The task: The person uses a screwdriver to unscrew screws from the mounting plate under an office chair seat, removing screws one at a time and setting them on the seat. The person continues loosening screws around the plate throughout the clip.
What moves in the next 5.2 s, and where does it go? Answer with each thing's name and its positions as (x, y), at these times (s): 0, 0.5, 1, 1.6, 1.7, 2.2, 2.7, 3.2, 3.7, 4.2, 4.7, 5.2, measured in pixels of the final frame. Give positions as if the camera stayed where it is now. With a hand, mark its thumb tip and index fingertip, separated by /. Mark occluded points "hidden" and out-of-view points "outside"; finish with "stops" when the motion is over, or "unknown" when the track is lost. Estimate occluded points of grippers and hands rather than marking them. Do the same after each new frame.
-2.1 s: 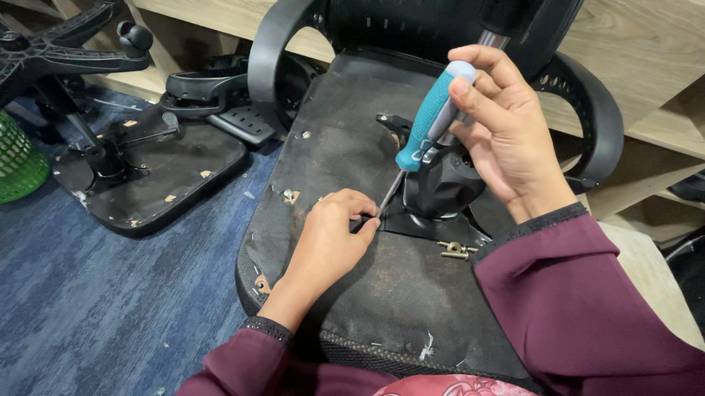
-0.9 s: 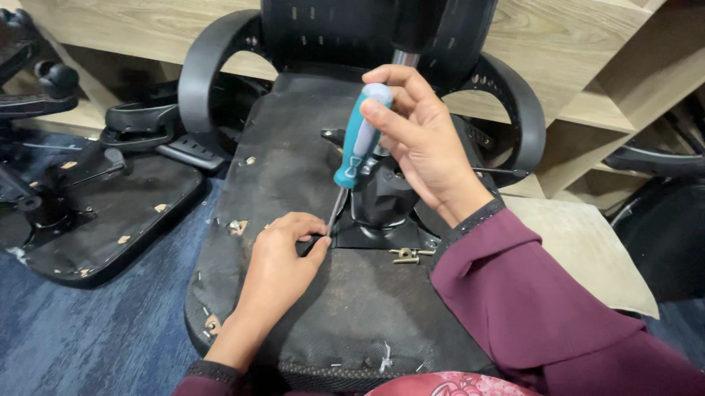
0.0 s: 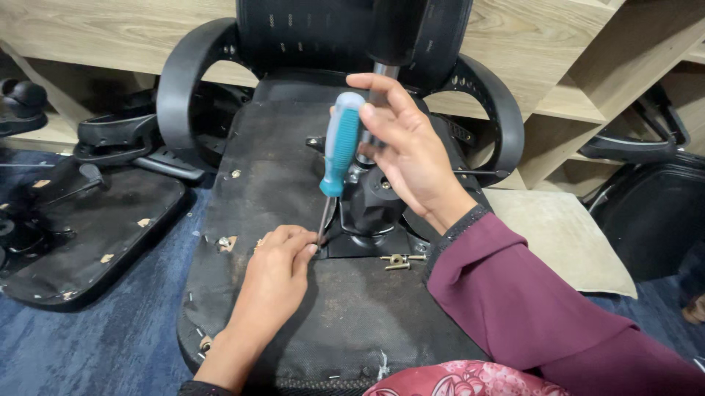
left hand: (311, 247)/(314, 240) (319, 253)/(310, 248) (318, 255)/(316, 240) (315, 261)/(314, 240) (314, 260)/(314, 241) (319, 253)/(313, 242) stops
right hand: (367, 112)/(356, 87) (372, 104)/(356, 96) (362, 109)/(348, 88) (355, 117)/(347, 84) (365, 113)/(354, 86) (367, 112)/(351, 92) (351, 125)/(339, 90) (350, 128)/(344, 95) (365, 118)/(349, 88) (379, 105)/(351, 97) (370, 104)/(347, 94) (353, 117)/(341, 93)

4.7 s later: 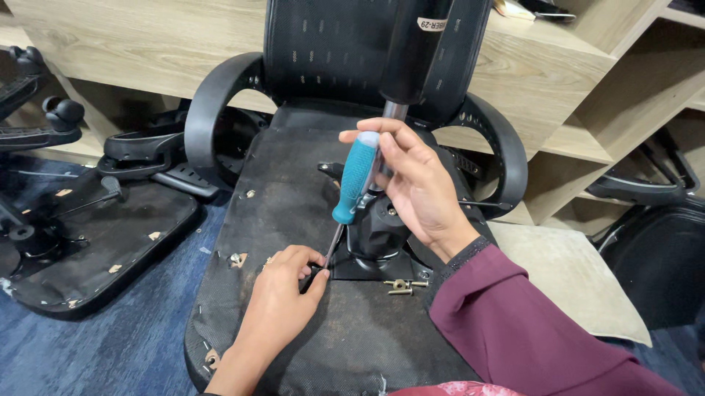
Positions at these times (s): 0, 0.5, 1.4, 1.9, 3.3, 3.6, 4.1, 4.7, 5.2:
right hand: (386, 137)/(365, 128) (370, 148)/(360, 126) (361, 158)/(356, 128) (382, 144)/(364, 125) (377, 144)/(358, 127) (383, 147)/(364, 127) (371, 148)/(358, 124) (375, 151)/(367, 126) (384, 141)/(365, 130)

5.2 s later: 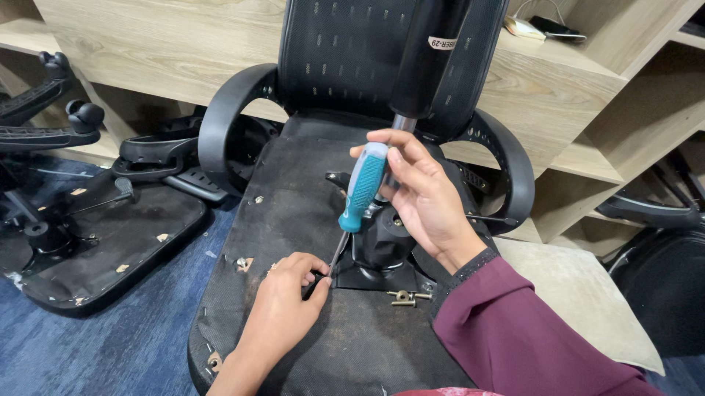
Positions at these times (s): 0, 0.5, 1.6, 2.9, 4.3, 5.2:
right hand: (394, 153)/(375, 142) (384, 156)/(370, 136) (388, 161)/(376, 134) (391, 159)/(372, 141) (372, 163)/(364, 137) (369, 169)/(364, 138)

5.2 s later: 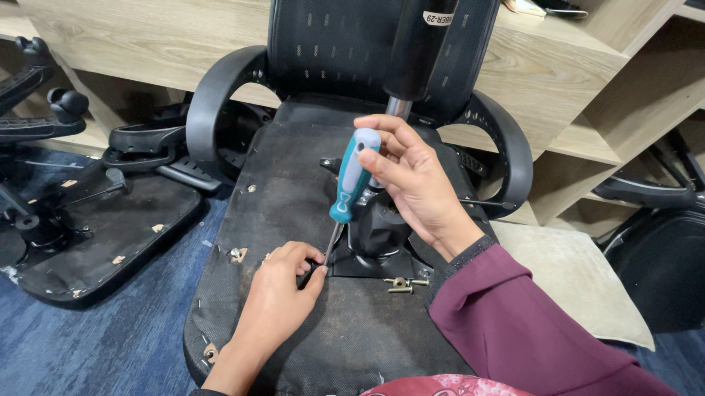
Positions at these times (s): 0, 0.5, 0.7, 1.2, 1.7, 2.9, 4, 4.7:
right hand: (362, 154)/(356, 121) (382, 144)/(372, 114) (365, 150)/(363, 124) (369, 143)/(361, 121) (377, 141)/(363, 119) (378, 147)/(368, 120) (367, 154)/(364, 128) (379, 149)/(363, 126)

